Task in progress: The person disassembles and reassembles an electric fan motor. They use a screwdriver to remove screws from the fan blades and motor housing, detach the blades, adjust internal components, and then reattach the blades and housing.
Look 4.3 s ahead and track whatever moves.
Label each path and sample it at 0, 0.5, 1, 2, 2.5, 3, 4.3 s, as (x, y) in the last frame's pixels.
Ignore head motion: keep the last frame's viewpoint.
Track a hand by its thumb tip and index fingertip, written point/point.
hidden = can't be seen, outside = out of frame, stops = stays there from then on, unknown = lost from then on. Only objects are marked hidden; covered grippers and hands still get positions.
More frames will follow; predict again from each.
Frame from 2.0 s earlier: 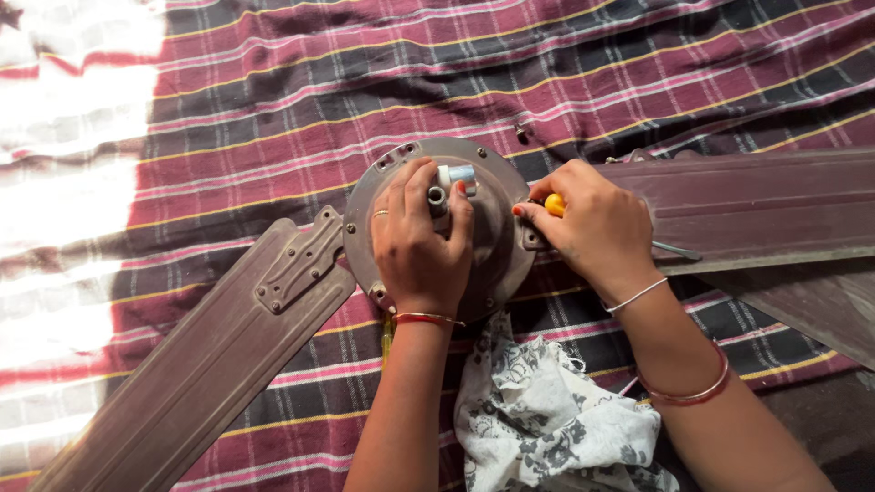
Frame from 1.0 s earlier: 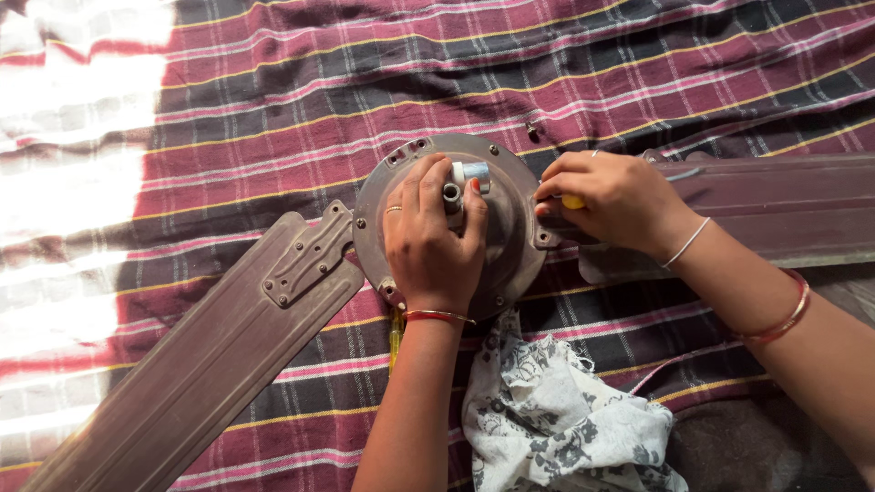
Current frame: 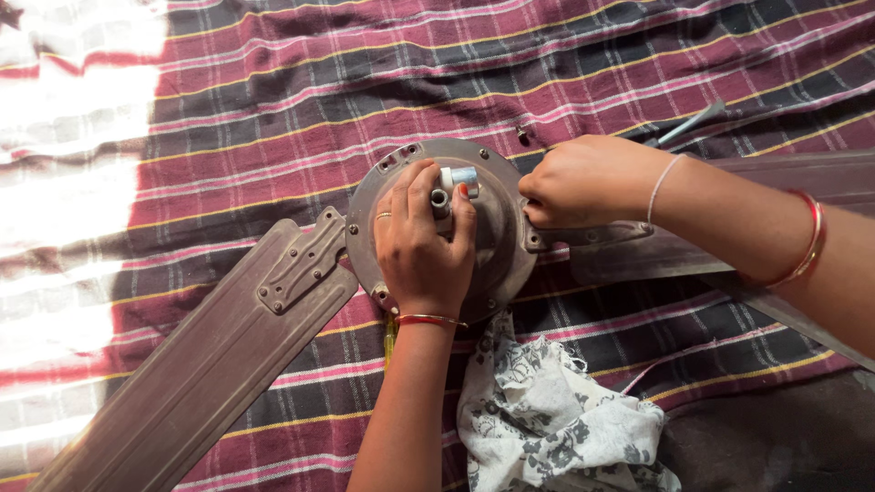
brown fan blade: (748, 212) (748, 212) (748, 212) (748, 212) (748, 212) (806, 182) (812, 165)
screwdriver with solid yellow handle: (622, 159) (602, 134) (658, 160) (619, 300) (564, 242) stops
left hand: (459, 193)/(436, 169) (457, 192)/(434, 167) (459, 191)/(419, 156) (527, 199)/(520, 207) (522, 198)/(519, 206) (519, 200)/(521, 205) (530, 210)/(518, 195)
right hand: (532, 212)/(552, 200) (551, 205)/(564, 203) (545, 219)/(534, 189) (578, 298)/(597, 297) (738, 297)/(713, 263) (703, 228)/(711, 216) (701, 221)/(709, 211)

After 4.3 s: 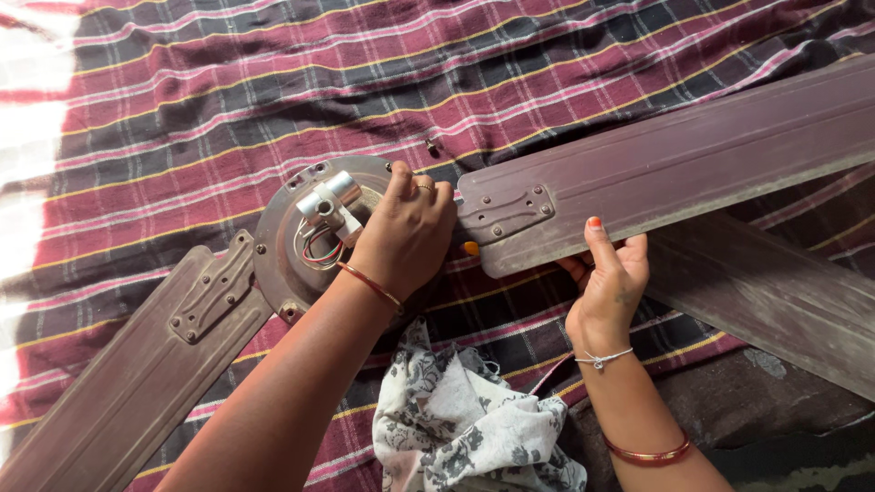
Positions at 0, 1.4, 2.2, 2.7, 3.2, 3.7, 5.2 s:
round brown fan motor housing: (350, 246) (354, 247) (348, 246) (353, 245) (350, 247) (350, 247) (331, 255)
brown fan blade: (670, 167) (676, 164) (676, 167) (677, 166) (676, 167) (676, 180) (656, 206)
small dark metal screw: hidden hidden hidden hidden hidden (426, 145) (424, 171)
left hand: (441, 221)/(430, 207) (434, 211)/(429, 208) (452, 202)/(419, 202) (439, 210)/(434, 203) (430, 190)/(424, 185) (419, 153)/(426, 143) (236, 195)/(245, 189)
right hand: (595, 222)/(605, 211) (595, 221)/(605, 207) (594, 224)/(607, 205) (596, 223)/(606, 212) (595, 224)/(603, 214) (610, 223)/(614, 212) (618, 252)/(622, 252)

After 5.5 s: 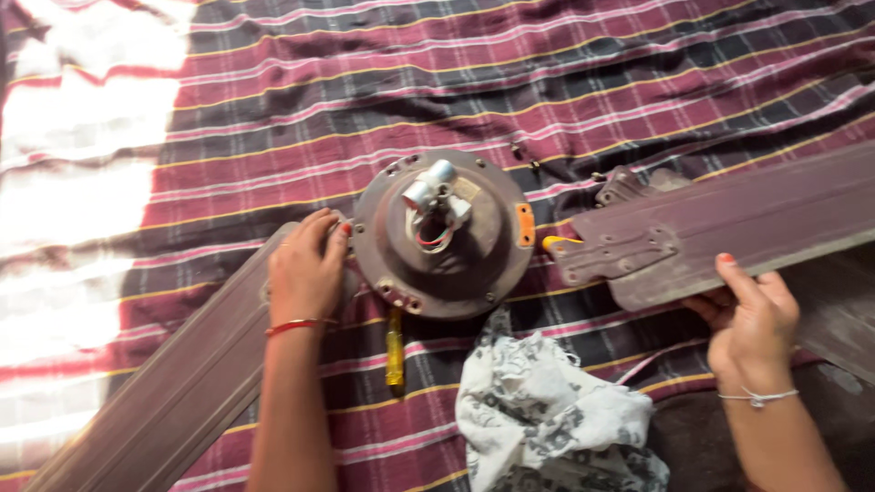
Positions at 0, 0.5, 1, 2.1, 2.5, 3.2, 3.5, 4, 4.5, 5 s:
round brown fan motor housing: (443, 234) (448, 234) (455, 234) (468, 286) (469, 279) stops
brown fan blade: (752, 223) (694, 245) stops
translucent yellow tester screwdriver: (395, 351) (395, 351) (395, 351) (395, 351) (395, 351) (350, 338) (343, 317) (404, 319) (446, 329) (446, 332)
left hand: (345, 225)/(335, 216) (362, 201)/(360, 188) (361, 204)/(369, 222) (415, 385)/(406, 358) (394, 383)/(373, 368) (352, 344)/(358, 309) (376, 303)/(361, 280) (407, 297)/(411, 290) (458, 307)/(456, 303) (453, 310)/(452, 302)
right hand: (727, 262)/(729, 258) (665, 277)/(757, 216) (530, 236)/(508, 219) (551, 283)/(549, 253) (503, 360)/(544, 285) (478, 381)/(490, 315) (504, 370)/(531, 300) (494, 284)/(499, 241) (507, 255)/(505, 227) (514, 269)/(502, 226)

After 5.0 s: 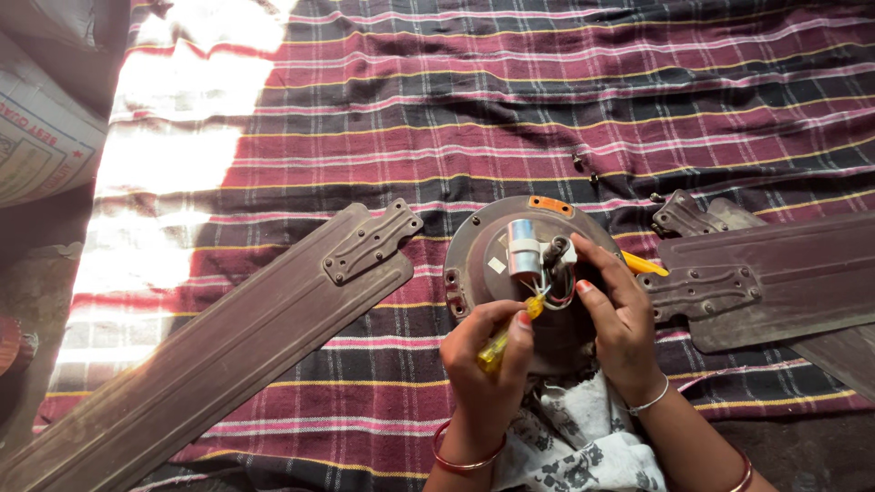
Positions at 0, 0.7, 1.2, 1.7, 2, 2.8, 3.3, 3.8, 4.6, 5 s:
translucent yellow tester screwdriver: (509, 338) (473, 319) (517, 347) (534, 348) (527, 336) (532, 311) (530, 308) (531, 304) (539, 303) (492, 321)
silver-blue cylindrical capacitor: (524, 247) (561, 274) (580, 265) (572, 267) (574, 270) (574, 269) (566, 276) (567, 274) (562, 247) (548, 241)
left hand: (520, 317)/(519, 309) (488, 313)/(473, 279) (527, 350)/(512, 312) (544, 348)/(536, 319) (536, 349)/(533, 317) (525, 326)/(520, 289) (534, 316)/(511, 292) (538, 312)/(518, 299) (546, 312)/(526, 304) (510, 320)/(488, 302)
right hand: (584, 285)/(578, 239) (535, 361)/(519, 323) (579, 310)/(599, 273) (563, 303)/(577, 272) (554, 307)/(581, 271) (546, 304)/(587, 235) (537, 308)/(575, 240) (541, 309)/(575, 247) (570, 287)/(579, 220) (572, 277)/(574, 238)

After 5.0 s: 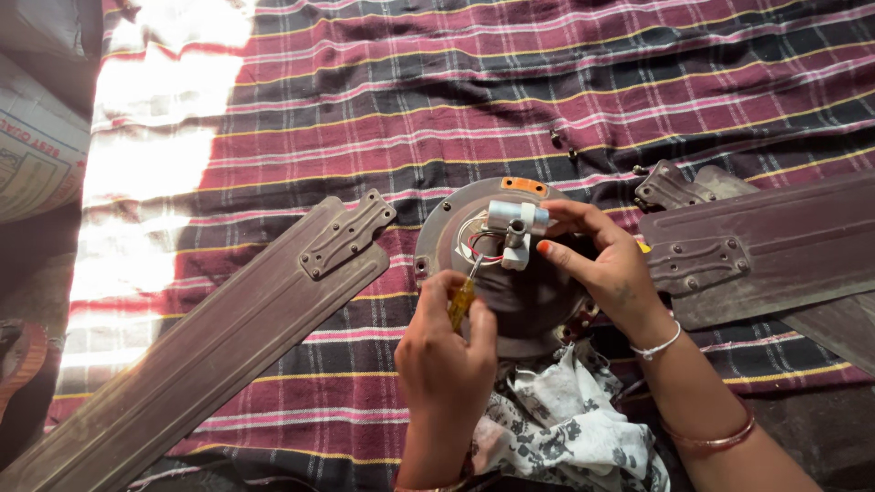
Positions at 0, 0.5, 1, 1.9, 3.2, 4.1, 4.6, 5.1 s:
translucent yellow tester screwdriver: (462, 302) (477, 256) (465, 247) (467, 244) (455, 247) (490, 293) (497, 280) (504, 269)
silver-blue cylindrical capacitor: (518, 217) (543, 235) (539, 233) (543, 234) (527, 162) stops
left hand: (481, 300)/(460, 283) (492, 264)/(495, 210) (497, 251)/(491, 209) (497, 254)/(492, 209) (490, 252)/(489, 210) (499, 292)/(486, 270) (500, 291)/(492, 267) (511, 281)/(493, 261)
right hand: (546, 252)/(546, 212) (546, 277)/(555, 195) (538, 271)/(543, 197) (542, 274)/(553, 210) (523, 164)/(512, 141) (532, 250)/(533, 221) stops

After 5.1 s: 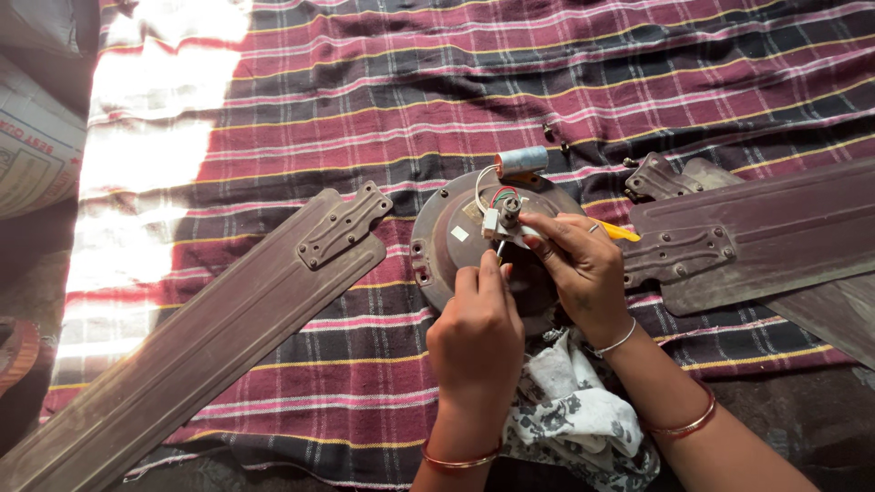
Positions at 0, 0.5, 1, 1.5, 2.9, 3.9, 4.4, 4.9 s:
screwdriver with solid yellow handle: (617, 232) (617, 232) (617, 232) (617, 232) (595, 224) (535, 284) (439, 318) (453, 314)
translucent yellow tester screwdriver: (498, 257) (500, 250) (501, 247) (499, 253) (406, 269) (412, 290) stops
left hand: (505, 271)/(487, 252) (511, 262)/(484, 248) (493, 269)/(487, 278) (505, 257)/(492, 276) (406, 271)/(388, 242) (486, 276)/(510, 265) (469, 300)/(455, 263) (473, 320)/(477, 273)
right hand: (529, 241)/(528, 216) (530, 238)/(529, 215) (531, 237)/(530, 214) (529, 238)/(527, 215) (587, 230)/(583, 215) (504, 358)/(477, 344) (549, 273)/(555, 238) (522, 236)/(525, 220)

